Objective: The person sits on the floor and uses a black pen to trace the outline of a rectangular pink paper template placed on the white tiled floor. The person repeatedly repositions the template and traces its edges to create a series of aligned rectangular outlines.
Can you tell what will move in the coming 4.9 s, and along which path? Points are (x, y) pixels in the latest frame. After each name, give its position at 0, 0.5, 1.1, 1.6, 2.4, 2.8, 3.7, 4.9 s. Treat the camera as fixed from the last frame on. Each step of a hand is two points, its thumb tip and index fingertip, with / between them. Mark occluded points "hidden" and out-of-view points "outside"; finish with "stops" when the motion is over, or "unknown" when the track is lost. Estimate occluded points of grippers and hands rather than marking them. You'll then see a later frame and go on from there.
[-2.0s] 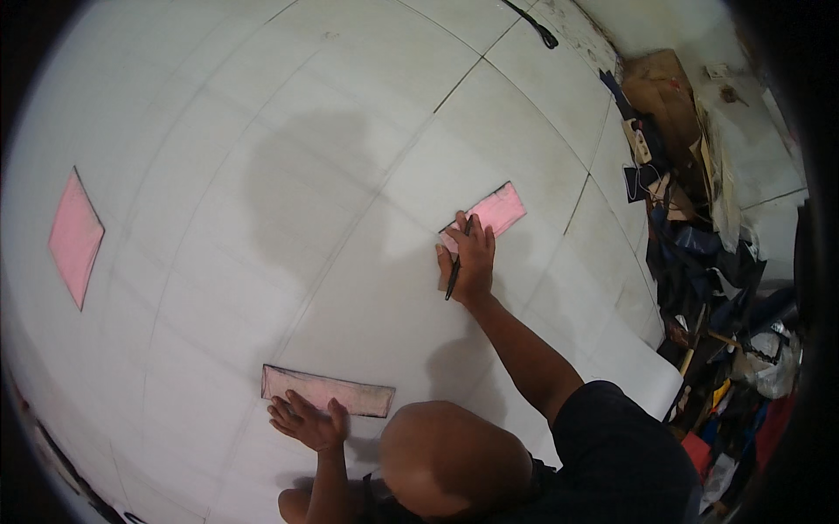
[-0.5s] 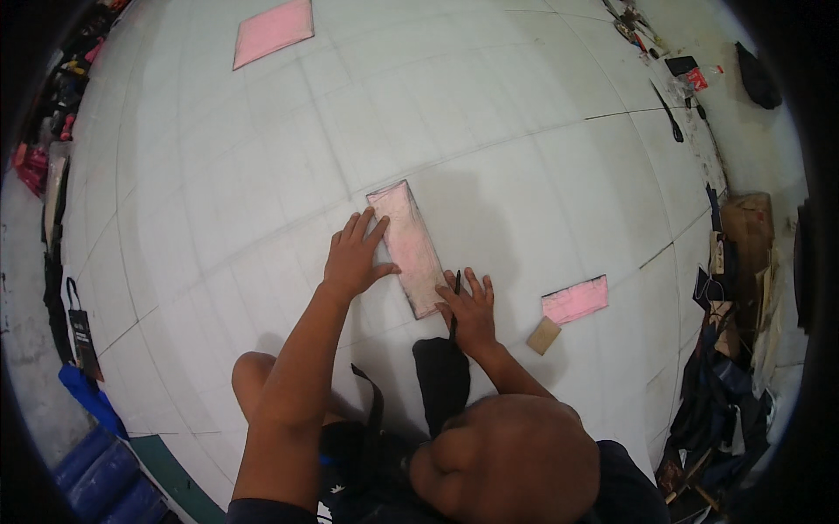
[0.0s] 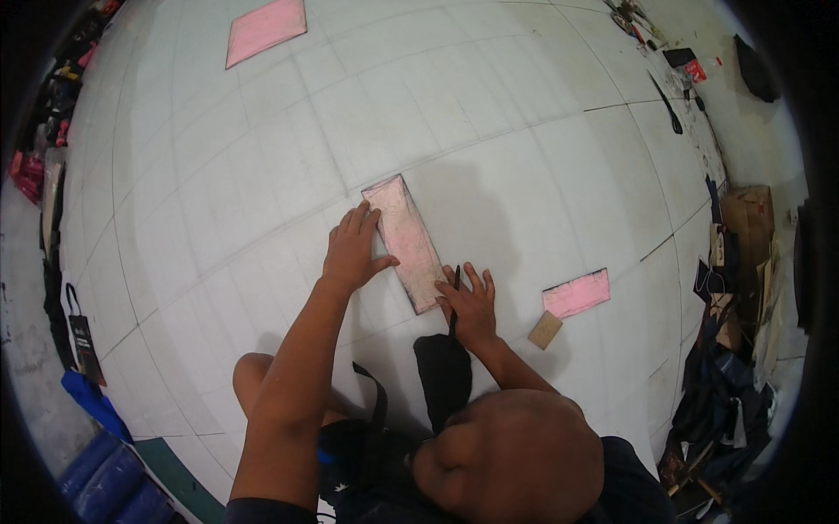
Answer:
black pen: (455, 300) (457, 298) (456, 301) (460, 246) (468, 297) (472, 324) (438, 181) (462, 316)
left hand: (394, 263)/(376, 210) (400, 271)/(376, 208) (402, 281)/(384, 206) (409, 280)/(393, 201) stops
right hand: (441, 299)/(439, 284) (442, 298)/(441, 283) (440, 301)/(440, 284) (444, 236)/(447, 212) (415, 195)/(408, 183) (463, 310)/(455, 299) (416, 182)/(413, 176) (440, 317)/(440, 308)

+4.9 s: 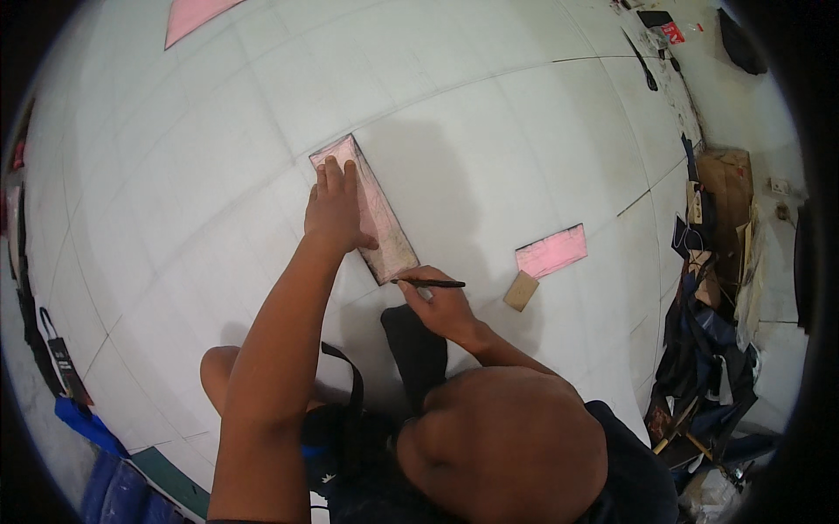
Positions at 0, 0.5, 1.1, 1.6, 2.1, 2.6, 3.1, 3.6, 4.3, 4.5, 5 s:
long pink rectangular paper template: (366, 210) (364, 210) (364, 210) (363, 213) (402, 188) stops
black pen: (430, 283) (433, 280) (420, 287) (457, 280) (445, 273) (446, 273) (445, 272) (443, 274) (426, 120) (420, 123) (469, 243)
left hand: (370, 247)/(345, 163) (368, 248)/(344, 163) (368, 248)/(344, 163) (373, 252)/(344, 189) (407, 226)/(382, 162) (403, 225)/(381, 160) (401, 224)/(379, 160) (404, 230)/(380, 159) (403, 232)/(390, 157) stops
right hand: (406, 286)/(405, 276) (408, 281)/(409, 276) (399, 287)/(400, 280) (441, 270)/(441, 257) (437, 267)/(431, 248) (437, 266)/(431, 248) (437, 265)/(432, 246) (436, 267)/(429, 249) (408, 119)/(406, 110) (403, 121)/(400, 116) (455, 232)/(450, 220)

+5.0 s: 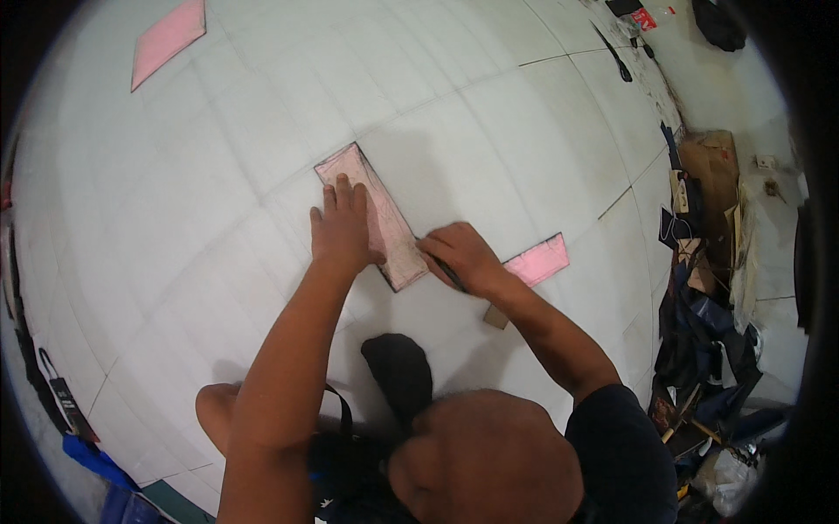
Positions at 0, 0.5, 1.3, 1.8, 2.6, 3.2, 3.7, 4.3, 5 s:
long pink rectangular paper template: (374, 216) (374, 217) (376, 216) (375, 217) (374, 218) (377, 216) (366, 222) (412, 208) (412, 208)
black pen: (443, 267) (437, 199) (443, 253) (448, 286) (469, 267) (460, 255) (413, 288) (482, 297) (530, 260)
left hand: (375, 260)/(356, 185) (375, 260)/(356, 186) (377, 261)/(357, 185) (375, 260)/(356, 185) (375, 260)/(355, 186) (380, 259)/(362, 183) (371, 275)/(342, 219) (330, 307)/(285, 279) (308, 310)/(264, 284)
right hand: (428, 257)/(421, 246) (409, 201)/(407, 190) (427, 248)/(423, 237) (421, 288)/(422, 282) (444, 269)/(449, 268) (419, 255)/(418, 244) (398, 288)/(391, 269) (465, 299)/(470, 282) (512, 250)/(530, 236)

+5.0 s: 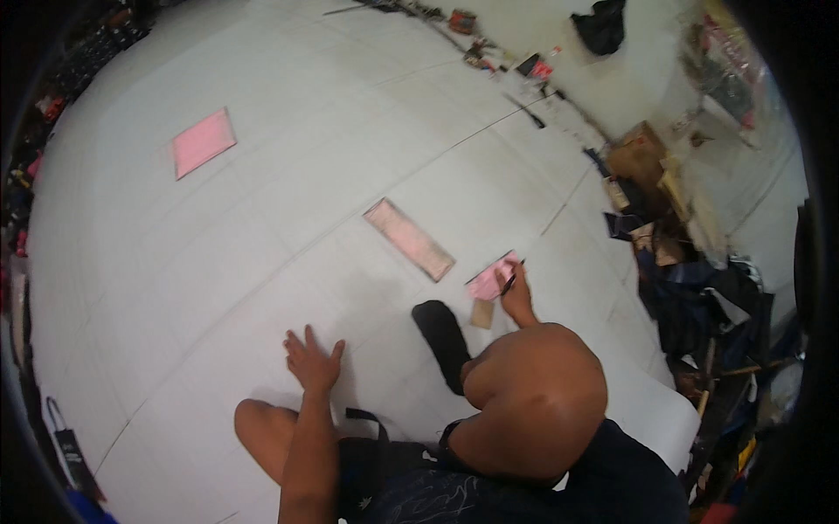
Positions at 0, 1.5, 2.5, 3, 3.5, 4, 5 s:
black pen: (510, 279) (464, 299) (458, 293) (457, 293) (460, 293) (460, 292) (459, 257)
left hand: (342, 345)/(304, 328) (361, 318)/(335, 298) (410, 264)/(382, 232) (409, 266)/(381, 234) (408, 265)/(381, 233) (412, 268)/(381, 233) (413, 278)/(386, 227)
right hand: (493, 274)/(505, 262) (450, 303)/(454, 293) (448, 293)/(444, 282) (446, 293)/(443, 281) (448, 294)/(445, 282) (447, 293)/(446, 280) (447, 258)/(443, 245)

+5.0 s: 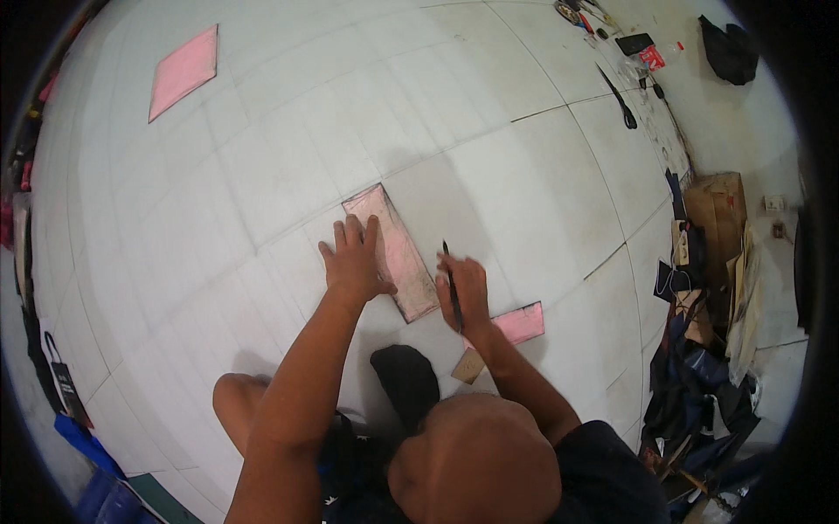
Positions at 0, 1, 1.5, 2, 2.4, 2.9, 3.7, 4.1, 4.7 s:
black pen: (452, 286) (416, 240) (465, 321) (465, 319) (451, 283) (386, 171) (450, 324) (464, 315) (407, 351)
right hand: (437, 283)/(437, 262) (404, 236)/(403, 223) (453, 318)/(449, 304) (453, 319)/(453, 309) (442, 298)/(454, 295) (383, 193)/(398, 194) (427, 326)/(427, 318) (441, 319)/(443, 316) (415, 341)/(412, 329)

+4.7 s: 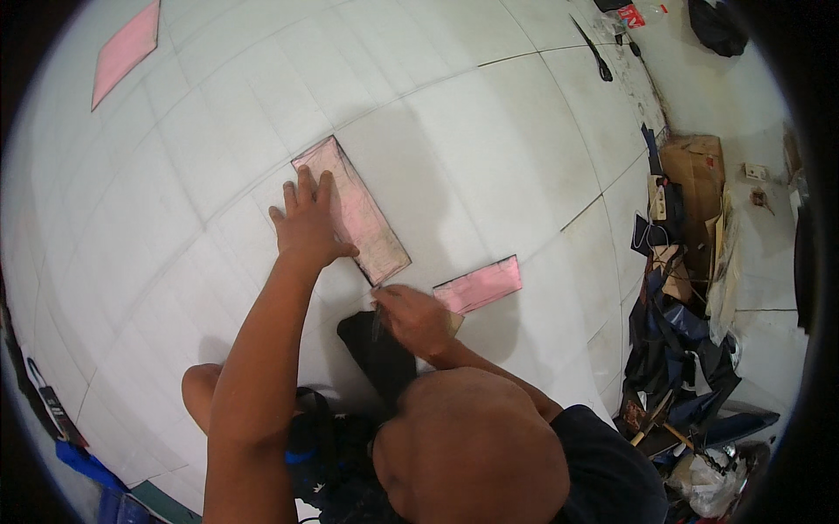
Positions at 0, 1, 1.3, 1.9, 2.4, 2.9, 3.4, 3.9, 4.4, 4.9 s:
long pink rectangular paper template: (353, 210) (380, 210) (380, 210) (380, 210) (380, 210) (392, 196) (392, 186) stops
black pen: (376, 318) hidden hidden hidden (449, 269) (432, 265) (435, 260) stops
left hand: (348, 256)/(324, 174) (305, 324)/(278, 300) (311, 292)/(291, 272) (324, 295)/(299, 271) (322, 301)/(291, 269) (395, 232)/(364, 176) (387, 214)/(353, 158) (381, 214)/(347, 154) (384, 218)/(344, 154) (385, 227)/(345, 154)
right hand: (383, 306)/(379, 293) outside outside outside (433, 266)/(434, 250) (414, 265)/(419, 244) (421, 249)/(425, 231) stops

